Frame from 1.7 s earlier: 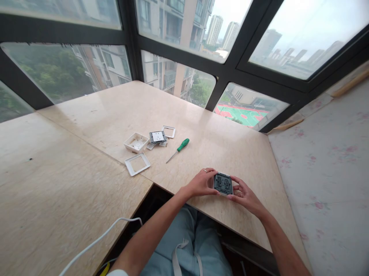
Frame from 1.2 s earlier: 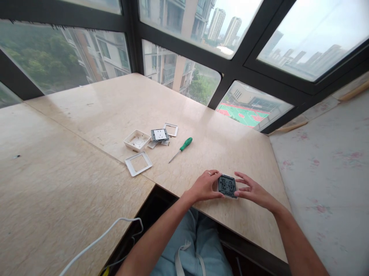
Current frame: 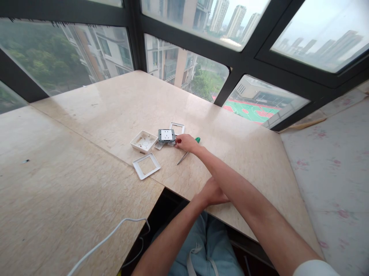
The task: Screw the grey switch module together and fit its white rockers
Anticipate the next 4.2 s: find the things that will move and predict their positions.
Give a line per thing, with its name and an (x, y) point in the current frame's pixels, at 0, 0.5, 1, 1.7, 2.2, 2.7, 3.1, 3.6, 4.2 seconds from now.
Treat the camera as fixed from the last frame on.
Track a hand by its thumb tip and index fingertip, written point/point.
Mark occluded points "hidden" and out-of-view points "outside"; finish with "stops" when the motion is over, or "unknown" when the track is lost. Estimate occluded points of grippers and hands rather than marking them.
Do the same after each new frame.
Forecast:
small metal screw: (175, 143) (191, 143) (253, 178) (252, 184) (249, 185) stops
right hand: (177, 146)/(175, 144) (190, 143)/(190, 143) (257, 178)/(252, 175) (253, 187)/(254, 184) (253, 189)/(252, 186) (251, 191)/(250, 188) (252, 189)/(249, 186) stops

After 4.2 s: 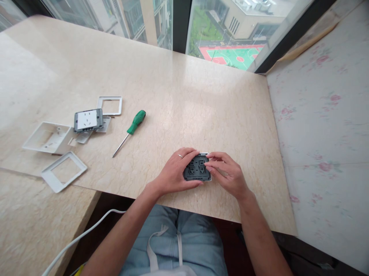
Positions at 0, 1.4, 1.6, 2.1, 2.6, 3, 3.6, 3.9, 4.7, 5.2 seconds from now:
right hand: (210, 167)/(204, 165) (210, 172)/(208, 161) (203, 180)/(208, 152) (203, 184)/(207, 151) (209, 166)/(206, 156) (208, 167)/(206, 157) (210, 168)/(208, 154) (202, 187)/(204, 152) (200, 183)/(203, 153) (200, 182)/(203, 153)

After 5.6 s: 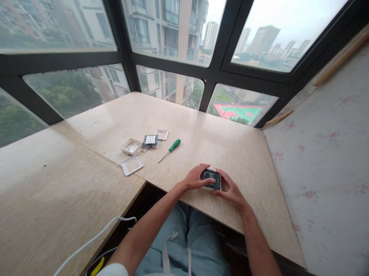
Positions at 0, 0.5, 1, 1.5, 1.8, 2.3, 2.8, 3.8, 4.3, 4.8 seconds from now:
left hand: (214, 181)/(211, 167) (214, 180)/(211, 167) (191, 156)/(191, 156) (161, 137)/(162, 139) (160, 140)/(161, 142) (161, 141)/(160, 143) (169, 131)/(169, 131) (207, 170)/(210, 168) (208, 172)/(212, 171) (208, 175)/(213, 173)

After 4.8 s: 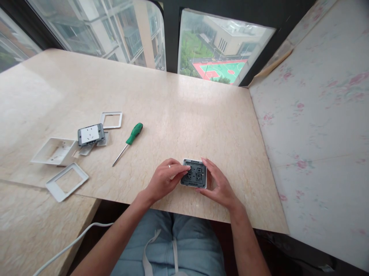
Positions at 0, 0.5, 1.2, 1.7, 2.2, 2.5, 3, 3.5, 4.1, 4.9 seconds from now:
left hand: (184, 172)/(190, 168) (182, 174)/(189, 169) (182, 176)/(187, 171) (184, 172)/(180, 177) (183, 172)/(180, 175) (183, 172)/(180, 175) (183, 169)/(180, 172) (182, 173)/(178, 176) (185, 182)/(186, 163) (191, 186)/(190, 159)

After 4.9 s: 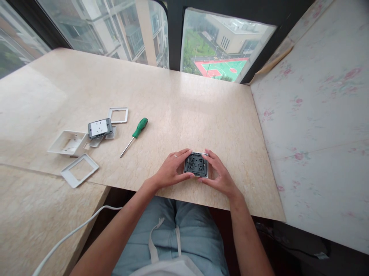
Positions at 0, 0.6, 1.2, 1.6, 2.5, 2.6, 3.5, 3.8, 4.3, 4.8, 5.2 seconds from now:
green-handled screwdriver: (135, 136) (135, 136) (135, 136) (135, 136) (135, 136) (138, 137) (143, 133) (146, 143) (151, 181) (173, 189) (199, 180)
left hand: (193, 175)/(193, 151) (193, 175)/(193, 152) (194, 175)/(193, 152) (194, 175)/(193, 152) (192, 172)/(192, 162) (191, 172)/(193, 158) (190, 170)/(194, 159) (191, 172)/(194, 156) (194, 172)/(186, 166) (193, 174)/(189, 165) (192, 173)/(193, 152)
right hand: (200, 179)/(203, 155) (206, 172)/(204, 165) (207, 170)/(204, 164) (214, 166)/(211, 160) (138, 124)/(147, 129) (136, 123)/(150, 125) (147, 121)/(146, 123) (152, 131)/(147, 132) (153, 165)/(154, 144) (179, 178)/(180, 151) (210, 165)/(205, 149)

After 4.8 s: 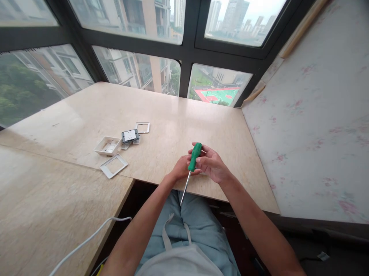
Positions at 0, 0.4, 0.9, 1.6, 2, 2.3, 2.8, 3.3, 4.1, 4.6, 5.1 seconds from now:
green-handled screwdriver: (191, 169) (207, 169) (211, 173) (216, 165) (225, 159) (234, 146) (225, 146) (225, 146) (222, 147) (221, 149) (219, 149)
left hand: (201, 171)/(197, 165) (200, 171)/(200, 154) stops
right hand: (196, 160)/(194, 146) (214, 157)/(210, 148) (217, 161)/(214, 150) (221, 158)/(221, 145) (231, 151)/(233, 142) (242, 147)/(259, 131) (230, 151)/(243, 131) (230, 153)/(241, 132) (227, 152)/(237, 133) (226, 155)/(236, 134) (219, 155)/(225, 137)

